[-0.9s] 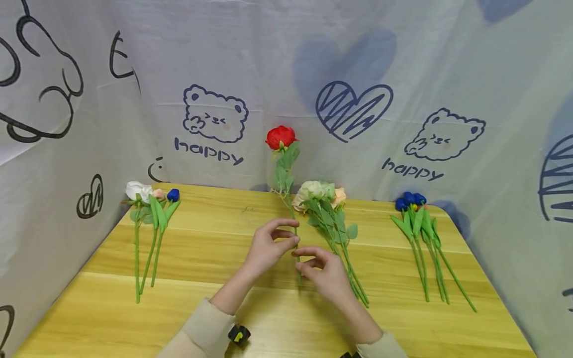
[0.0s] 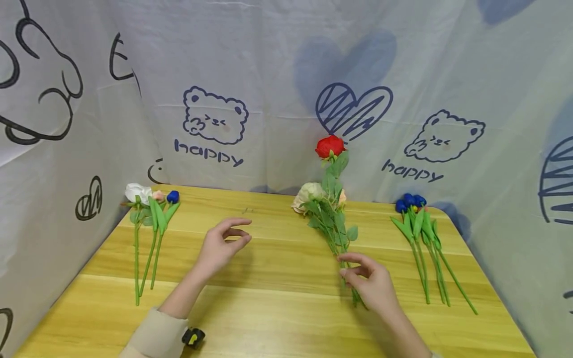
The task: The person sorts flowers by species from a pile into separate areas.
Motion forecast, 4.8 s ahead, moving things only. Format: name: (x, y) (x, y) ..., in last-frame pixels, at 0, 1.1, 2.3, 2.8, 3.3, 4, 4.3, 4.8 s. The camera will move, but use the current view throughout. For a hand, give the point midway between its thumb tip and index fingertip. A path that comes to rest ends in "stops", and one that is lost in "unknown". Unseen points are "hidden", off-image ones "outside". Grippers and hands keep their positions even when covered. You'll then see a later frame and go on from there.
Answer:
red rose: (337, 215) (346, 232) stops
blue tulip: (162, 232) (162, 232) (170, 232) (173, 233) (178, 229) (220, 201) (254, 203) (287, 203)
left hand: (250, 227) (173, 240) (170, 246) (173, 245) (175, 240) (220, 221) (253, 222) (286, 223)
right hand: (335, 259) (349, 265) (346, 271) (345, 270) (349, 264) (337, 236) (312, 240) (290, 248)

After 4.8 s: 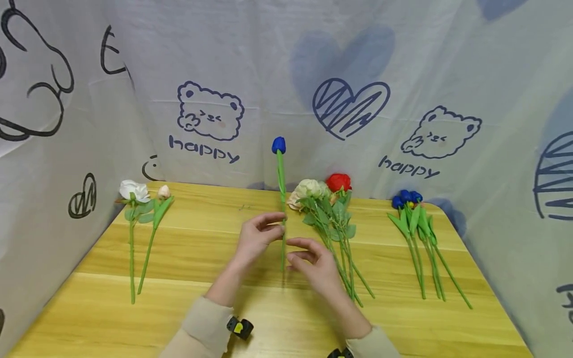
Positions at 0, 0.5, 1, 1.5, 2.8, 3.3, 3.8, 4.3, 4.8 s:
blue tulip: (283, 201) (289, 205) (291, 209) (309, 201) (416, 228) (415, 236) (419, 237) stops
left hand: (282, 220) (289, 224) (288, 223) (270, 215) (167, 225) (163, 243) stops
right hand: (287, 245) (287, 251) (290, 250) (305, 243) (400, 257) (408, 266) stops

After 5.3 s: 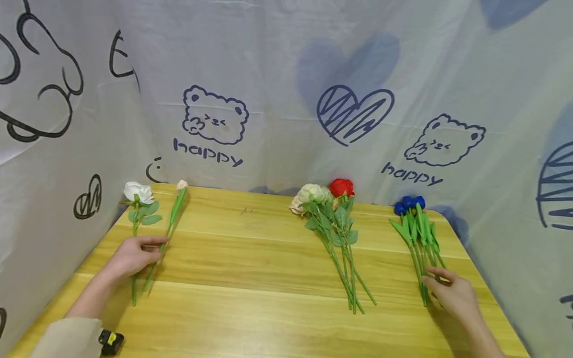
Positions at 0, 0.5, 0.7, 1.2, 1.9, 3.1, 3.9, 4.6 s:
pale pink tulip: (168, 233) (200, 210) (219, 207) (273, 202) (305, 204) (330, 208) (408, 223) (451, 251)
left hand: (170, 243) (202, 227) (221, 224) (270, 223) (304, 228) (279, 226) (180, 229) (147, 246)
right hand: (414, 265) (390, 249) (371, 246) (322, 250) (298, 253) (324, 253) (392, 263) (444, 278)

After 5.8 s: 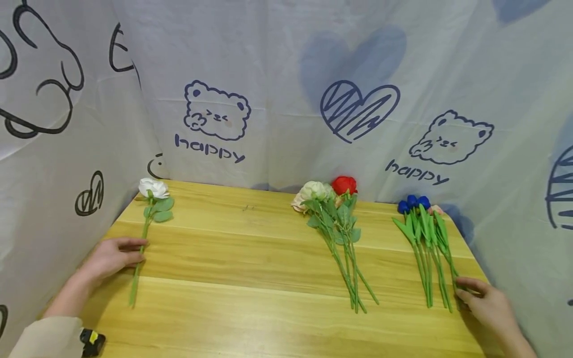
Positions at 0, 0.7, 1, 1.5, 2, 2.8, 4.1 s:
white rose: (144, 234) (169, 218) (193, 207) (247, 200) (283, 198) (305, 200) (337, 213)
left hand: (151, 245) (178, 231) (201, 221) (251, 218) (284, 218) (304, 221) (327, 213)
right hand: (445, 278) (429, 261) (403, 252) (360, 239) (314, 245) (304, 254) (335, 257)

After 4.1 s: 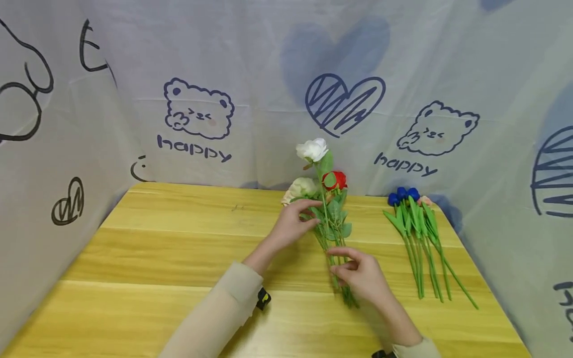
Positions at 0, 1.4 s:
white rose: (325, 210) (331, 231)
left hand: (317, 210) (321, 229)
right hand: (326, 255) (332, 270)

